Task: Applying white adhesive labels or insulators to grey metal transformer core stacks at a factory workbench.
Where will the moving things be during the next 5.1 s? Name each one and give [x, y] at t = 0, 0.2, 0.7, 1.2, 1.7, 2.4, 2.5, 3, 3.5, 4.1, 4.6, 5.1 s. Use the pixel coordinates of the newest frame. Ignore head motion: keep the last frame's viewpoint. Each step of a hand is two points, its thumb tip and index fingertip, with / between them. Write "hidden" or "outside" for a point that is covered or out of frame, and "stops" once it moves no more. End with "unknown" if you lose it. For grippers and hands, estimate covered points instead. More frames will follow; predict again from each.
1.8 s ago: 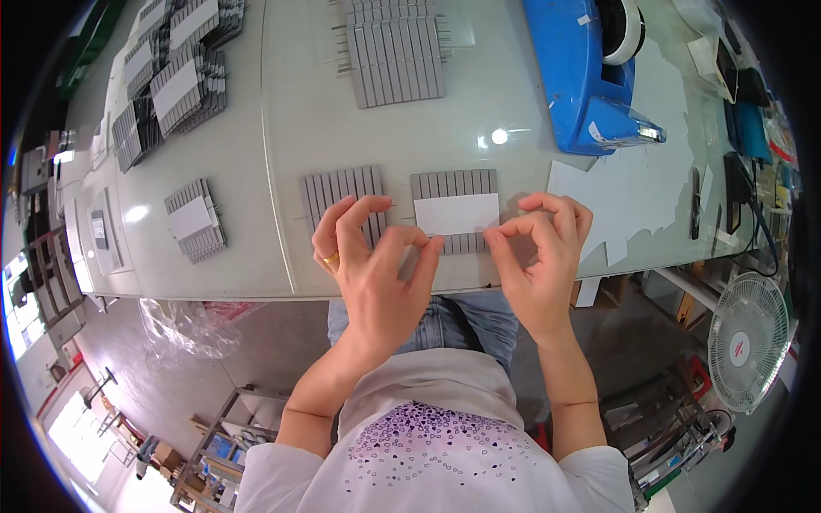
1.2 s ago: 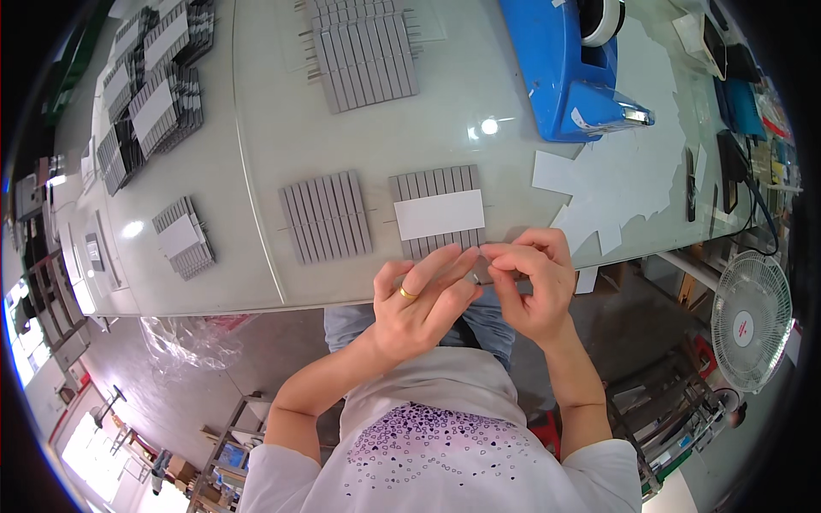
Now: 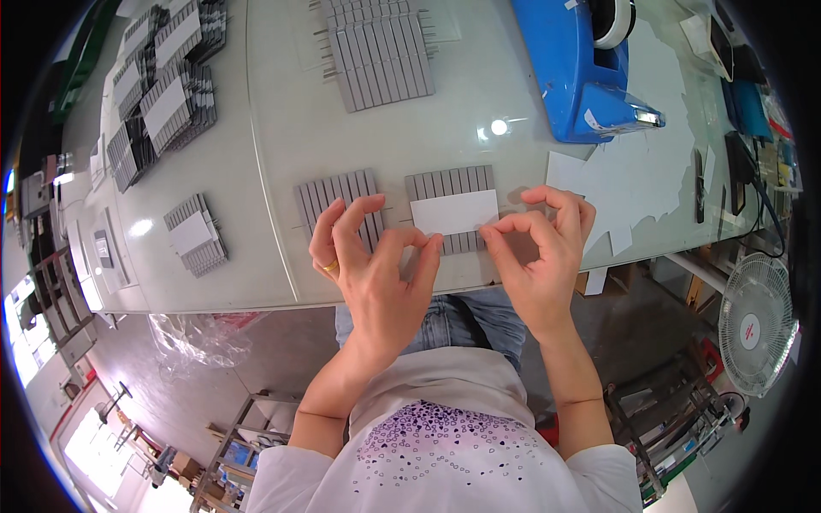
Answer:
grey ribbed sheet with white label: [453, 209] [453, 209] [453, 209] [453, 209] [453, 209] [276, 258] [199, 235] [191, 234] stops
white paper label: hidden hidden hidden hidden hidden hidden [567, 310] [413, 225] [349, 218] stops
left hand: [427, 242]/[416, 249] [426, 241]/[415, 249] [404, 273]/[407, 260] [417, 271]/[423, 239] [435, 272]/[421, 224] [260, 279]/[266, 258] [200, 252]/[196, 234] [306, 282]/[286, 241] [345, 273]/[313, 231] [347, 278]/[315, 231] [368, 294]/[351, 259] [362, 312]/[349, 273]
right hand: [491, 232]/[503, 232] [490, 231]/[503, 228] [523, 240]/[518, 230] [436, 287]/[435, 241] [518, 270]/[527, 222] [583, 273]/[576, 256] [594, 267]/[587, 249] [462, 220]/[466, 202] [389, 205]/[394, 194] [422, 210]/[425, 196] [392, 266]/[370, 257] [534, 199]/[535, 181]

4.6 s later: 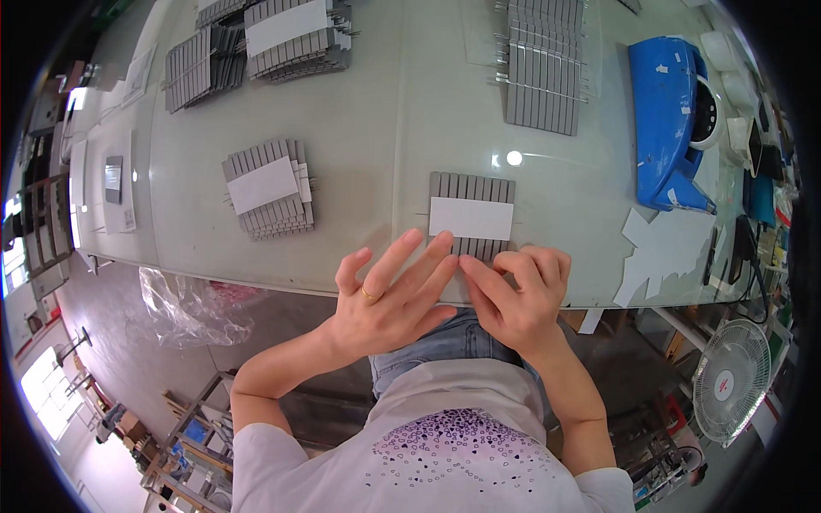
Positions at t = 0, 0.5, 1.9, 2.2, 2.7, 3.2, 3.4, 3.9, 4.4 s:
piece of clear tape: hidden hidden [641, 272] [501, 295] [473, 285] [474, 287] [472, 289] [465, 289] [472, 290]
left hand: [449, 299]/[445, 260] [453, 315]/[450, 275] [642, 253]/[639, 238] [479, 295]/[469, 283] [455, 291]/[453, 292] [468, 291]/[457, 295] [466, 291]/[456, 295] [458, 291]/[447, 298] [464, 289]/[457, 297]
right hand: [478, 275]/[469, 263] [620, 245]/[629, 233] [640, 288]/[643, 289] [528, 299]/[531, 298] [487, 282]/[498, 282] [481, 285]/[488, 281] [479, 286]/[486, 282] [468, 288]/[481, 284] [479, 290]/[489, 286]

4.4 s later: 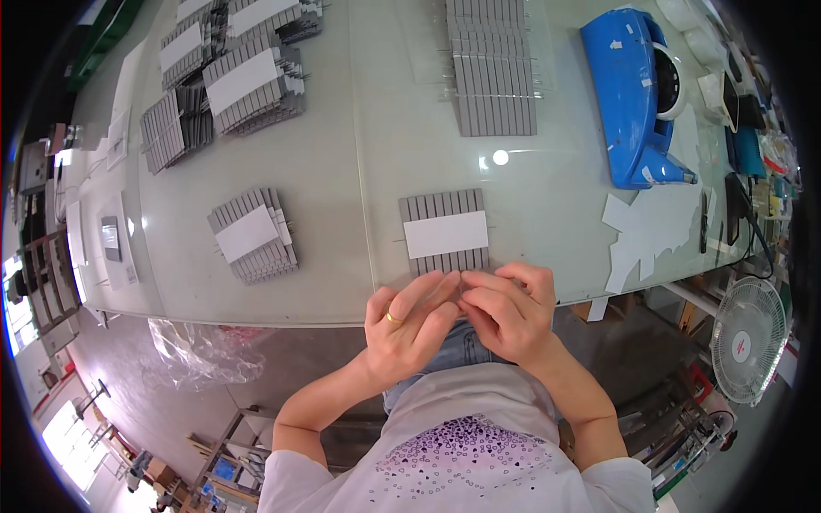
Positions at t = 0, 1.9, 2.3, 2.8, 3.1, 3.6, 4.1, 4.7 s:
piece of clear tape: [459, 301] [466, 298] [456, 300] [459, 303] [465, 299] [452, 247] [448, 249] hidden
left hand: [452, 302]/[445, 311] [455, 300]/[452, 307] [451, 304]/[441, 314] [449, 309]/[440, 318] [436, 310]/[422, 313] [423, 258]/[412, 264] [415, 262]/[400, 252] [412, 294]/[411, 261]
right hand: [466, 301]/[474, 296] [473, 294]/[479, 289] [464, 298]/[470, 295] [473, 296]/[478, 296] [490, 282]/[501, 280] [482, 246]/[496, 250] [504, 244]/[512, 236] [434, 303]/[429, 259]

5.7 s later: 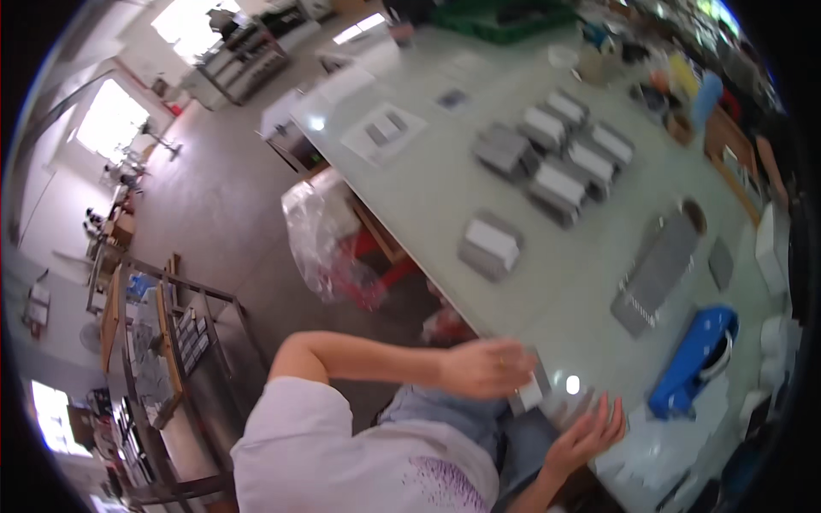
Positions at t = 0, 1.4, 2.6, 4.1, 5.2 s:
grey ribbed sheet: [527, 382] [489, 244] stops
white paper label: [529, 390] [488, 245] stops
grey ribbed sheet: hidden [625, 309] [610, 337] [586, 376] [586, 376]
left hand: [502, 381]/[527, 374] [555, 406]/[575, 397] [547, 405]/[569, 397] [532, 343]/[546, 333] [534, 391]/[554, 367]
right hand: [590, 412]/[604, 394] [622, 311]/[648, 283] [582, 380]/[598, 361] [600, 446]/[605, 446] [602, 405]/[605, 402]

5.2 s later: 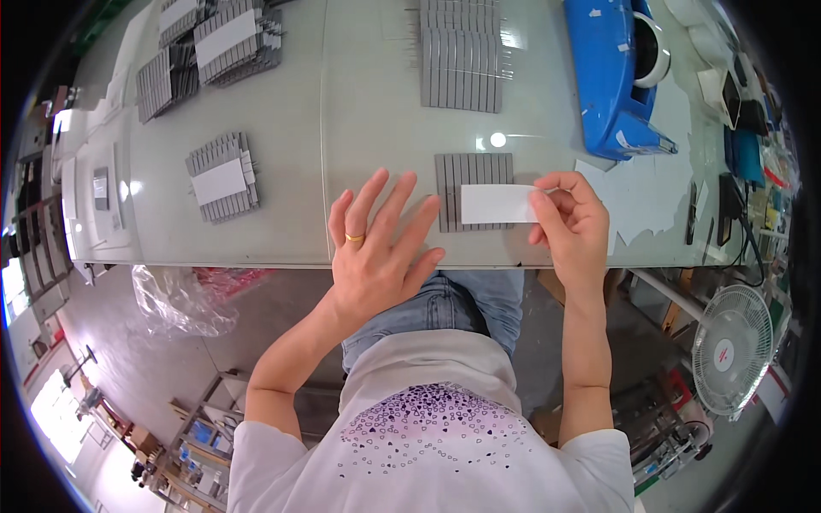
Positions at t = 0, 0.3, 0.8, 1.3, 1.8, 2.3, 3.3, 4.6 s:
white paper label: [500, 204] [484, 197] [481, 195] [474, 192] stops
piece of clear tape: hidden hidden hidden hidden [640, 169] [641, 187] [474, 255] [454, 257]
left hand: [435, 245]/[431, 204] [443, 247]/[435, 204] [443, 251]/[432, 199] [528, 265]/[538, 222] [636, 144]/[633, 146] [641, 163]/[639, 159] [463, 261]/[459, 268] [447, 262]/[443, 267]
right hand: [535, 197]/[537, 189] [520, 190]/[520, 184] [517, 186]/[517, 177] [666, 139]/[667, 132] [640, 206]/[640, 204] [635, 207]/[640, 209] [482, 250]/[487, 250] [463, 252]/[472, 254]

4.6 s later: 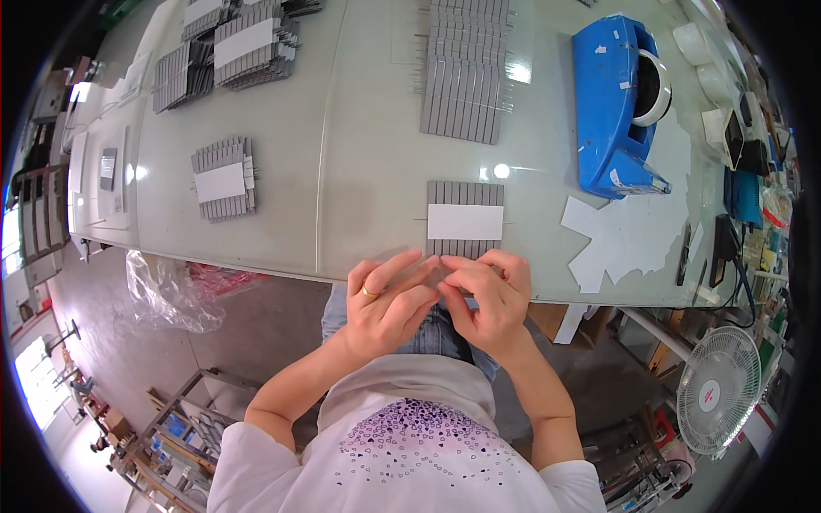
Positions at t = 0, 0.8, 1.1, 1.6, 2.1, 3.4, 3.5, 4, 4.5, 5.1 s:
grey ribbed sheet: [464, 221] [464, 221] [464, 221] [464, 221] [464, 221] [464, 221] [464, 221] [325, 211] [229, 172] [224, 184]
white paper label: [464, 222] [464, 222] [464, 222] [464, 222] [464, 222] [464, 222] [464, 222] [328, 207] [228, 169] [224, 186]
piece of clear tape: [437, 285] [465, 255] [466, 238] [462, 238] hidden hidden hidden hidden hidden hidden
left hand: [431, 288]/[426, 293] [432, 258]/[422, 258] [435, 241]/[424, 244] [433, 239]/[420, 232] [416, 266]/[430, 243] [441, 273]/[440, 226] [439, 280]/[445, 239] [305, 223]/[317, 204] [233, 199]/[219, 158] [253, 224]/[228, 137]
right hand: [448, 280]/[455, 283] [490, 259]/[503, 262] [490, 242]/[504, 247] [490, 242]/[507, 237] [457, 272]/[463, 237] [502, 254]/[526, 223] [504, 252]/[527, 225] [549, 219]/[558, 199] [526, 240]/[537, 216] [477, 214]/[482, 177]

